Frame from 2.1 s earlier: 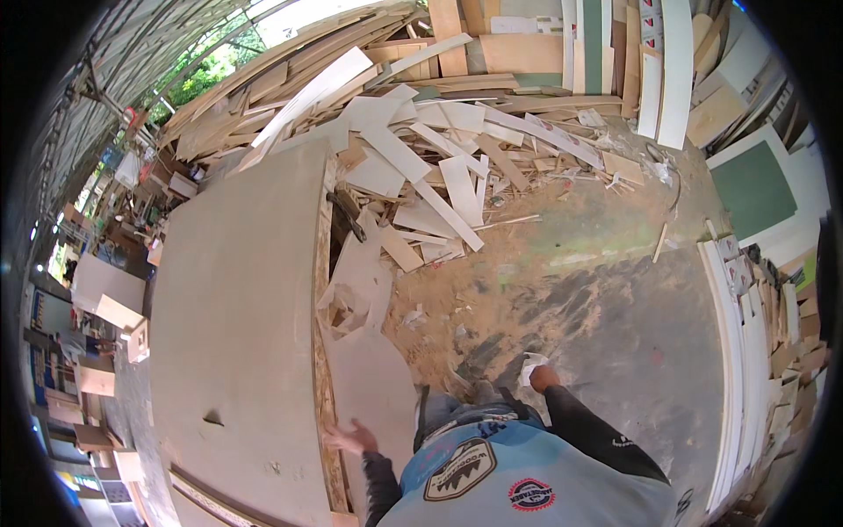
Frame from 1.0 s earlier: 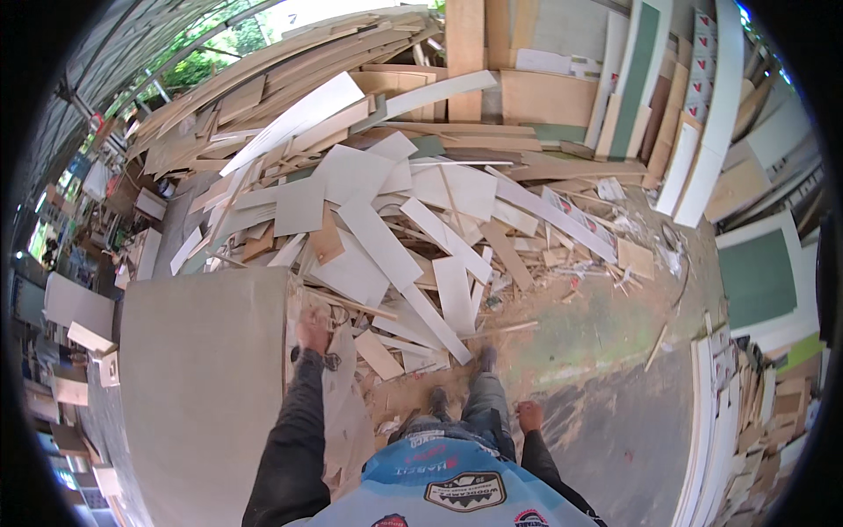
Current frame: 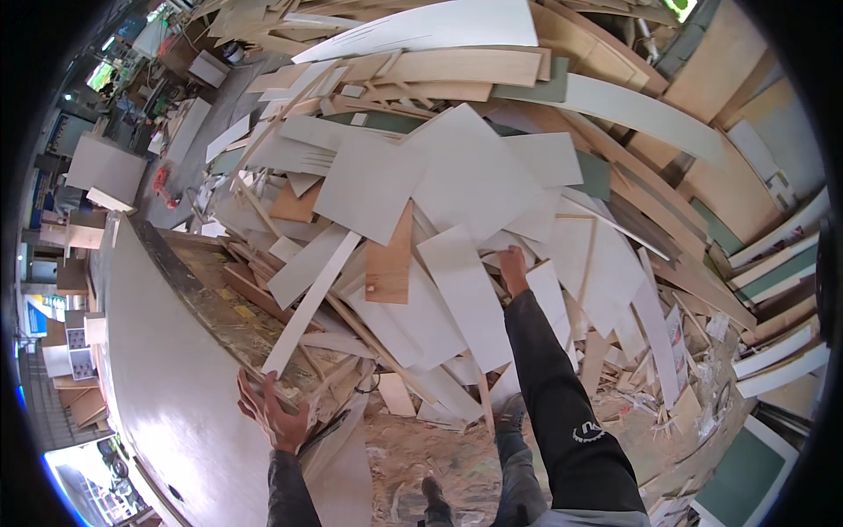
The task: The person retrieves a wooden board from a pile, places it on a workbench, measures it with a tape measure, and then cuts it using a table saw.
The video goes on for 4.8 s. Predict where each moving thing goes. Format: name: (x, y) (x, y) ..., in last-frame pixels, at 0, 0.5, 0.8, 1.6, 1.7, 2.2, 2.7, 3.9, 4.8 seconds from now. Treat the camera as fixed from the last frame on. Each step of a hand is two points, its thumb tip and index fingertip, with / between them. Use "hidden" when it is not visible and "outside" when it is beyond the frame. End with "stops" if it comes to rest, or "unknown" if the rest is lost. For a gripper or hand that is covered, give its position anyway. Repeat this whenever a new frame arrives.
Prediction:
white rectangular board: (468, 171) (490, 164) (528, 166) outside outside outside (414, 476) (366, 203) (366, 203)
white laminated board: hidden hidden (459, 175) (459, 175) (459, 175) (459, 175) (459, 175) (455, 171) (581, 282)
left hand: (299, 406)/(273, 376) (307, 403)/(280, 371) (310, 401)/(282, 372) (359, 520)/(386, 478) outside outside (262, 512)/(264, 500) (275, 380)/(254, 365) (283, 360)/(261, 342)
right hand: (499, 251)/(500, 245) (514, 192)/(515, 195) (566, 173)/(569, 172) outside/(588, 510) outside/(562, 526) outside (488, 479)/(483, 469) (475, 239)/(476, 244) (639, 355)/(623, 371)

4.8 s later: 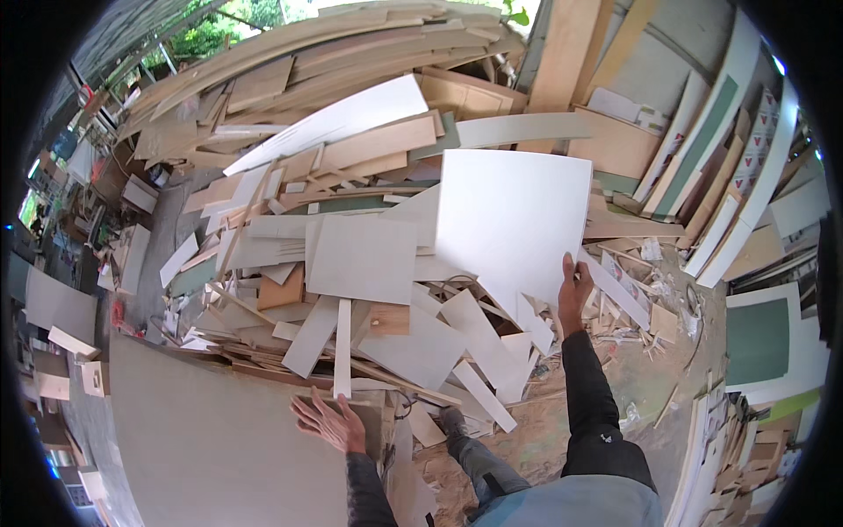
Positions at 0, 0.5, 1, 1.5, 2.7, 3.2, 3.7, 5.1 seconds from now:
white laminated board: (511, 224) (395, 496) outside outside outside stops
left hand: (338, 395)/(311, 391) outside outside outside outside outside outside outside
right hand: (568, 256)/(567, 274) (542, 442)/(525, 438) outside outside outside outside (373, 517)/(381, 502) outside

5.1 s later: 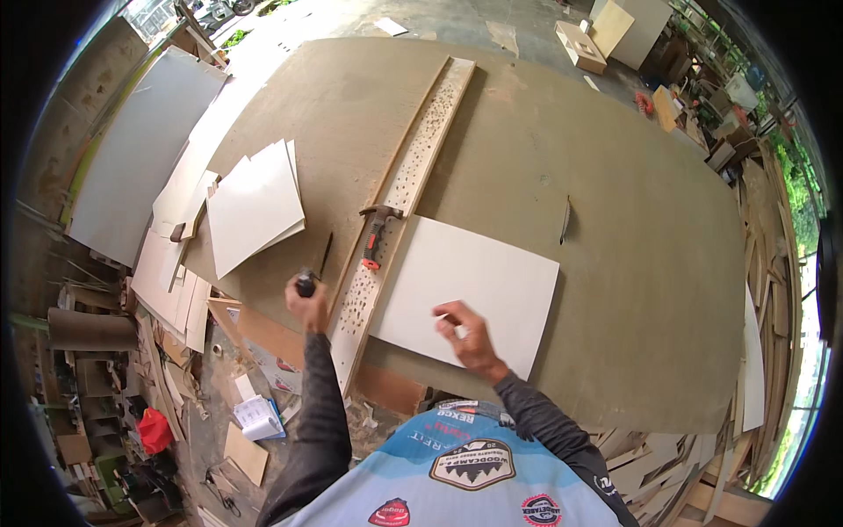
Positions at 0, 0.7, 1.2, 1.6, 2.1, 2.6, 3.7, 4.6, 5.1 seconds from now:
white laminated board: (468, 296) (468, 296) (468, 296) (468, 296) (468, 296) (468, 296) (449, 297) (454, 297) (465, 303)
black and yellow tape measure: (306, 283) (395, 357) (405, 388) (407, 389) (378, 368) (278, 294) (282, 300) stops
left hand: (321, 284)/(304, 277) (410, 361)/(396, 339) (407, 379)/(408, 381) (408, 379)/(409, 381) (379, 357)/(383, 357) (287, 289)/(269, 275) (412, 363)/(432, 304) (415, 356)/(437, 298) (436, 365)/(470, 306)
right hand: (439, 323)/(437, 312) (430, 271)/(433, 269) (455, 231)/(459, 230) (455, 230)/(460, 229) (437, 245)/(438, 248) (583, 386)/(576, 387) (683, 412)/(674, 410) (691, 418)/(683, 420) (654, 400)/(667, 407)

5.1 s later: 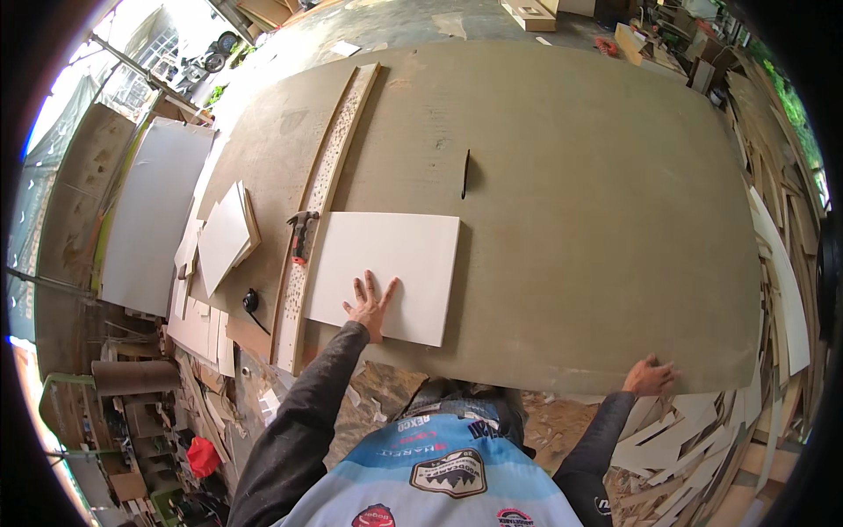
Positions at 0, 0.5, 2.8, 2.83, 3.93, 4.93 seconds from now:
white laminated board: (385, 275) (385, 264) (399, 211) (400, 211) (402, 195) (404, 188)
left hand: (377, 339)/(395, 279) (378, 326)/(397, 267) (381, 279)/(397, 218) (380, 278)/(397, 217) (381, 258)/(399, 201) (382, 249)/(401, 192)
right hand: (655, 357)/(675, 363) (627, 288)/(649, 290) (621, 293)/(645, 294) stops

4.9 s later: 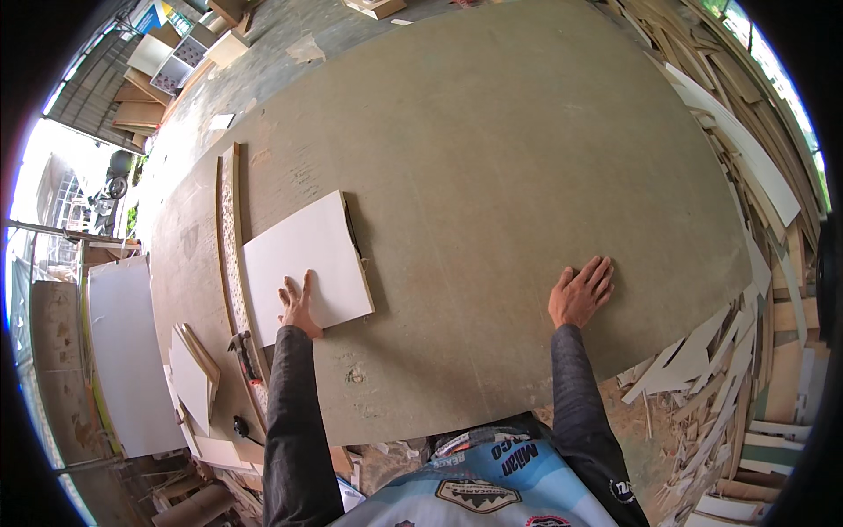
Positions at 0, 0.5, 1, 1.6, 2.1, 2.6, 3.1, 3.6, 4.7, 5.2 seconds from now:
white laminated board: (307, 267) (304, 266) (304, 263) (302, 252) (302, 245) (299, 234) (299, 226) (297, 219) (289, 168) (286, 168)
left hand: (319, 335)/(308, 272) (319, 332)/(308, 270) (317, 329)/(306, 267) (314, 317)/(304, 256) (312, 311)/(302, 249) (308, 300)/(300, 239) (306, 291)/(298, 231) (302, 283)/(297, 223) (296, 213)/(287, 170) (332, 161)/(308, 133)

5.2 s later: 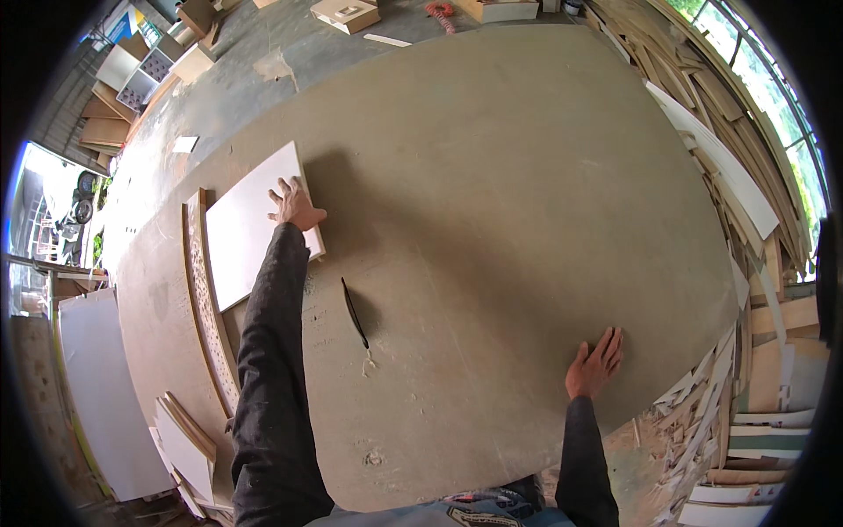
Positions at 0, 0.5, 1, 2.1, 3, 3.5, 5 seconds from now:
white laminated board: (261, 227) (206, 203) (635, 330) (632, 375) (588, 408) stops
hammer with red and black handle: (242, 439) (242, 439) (242, 439) (242, 439) (242, 439) (242, 439) (260, 461)
long wooden saw fence: (205, 314) (205, 314) (205, 314) (205, 314) (247, 409) (245, 396) (266, 404)
left hand: (313, 216)/(283, 180) (223, 207)/(217, 178) (563, 384)/(608, 353) (575, 446)/(559, 427) (327, 513)/(301, 512) (323, 499)/(291, 491) (261, 475)/(267, 463)

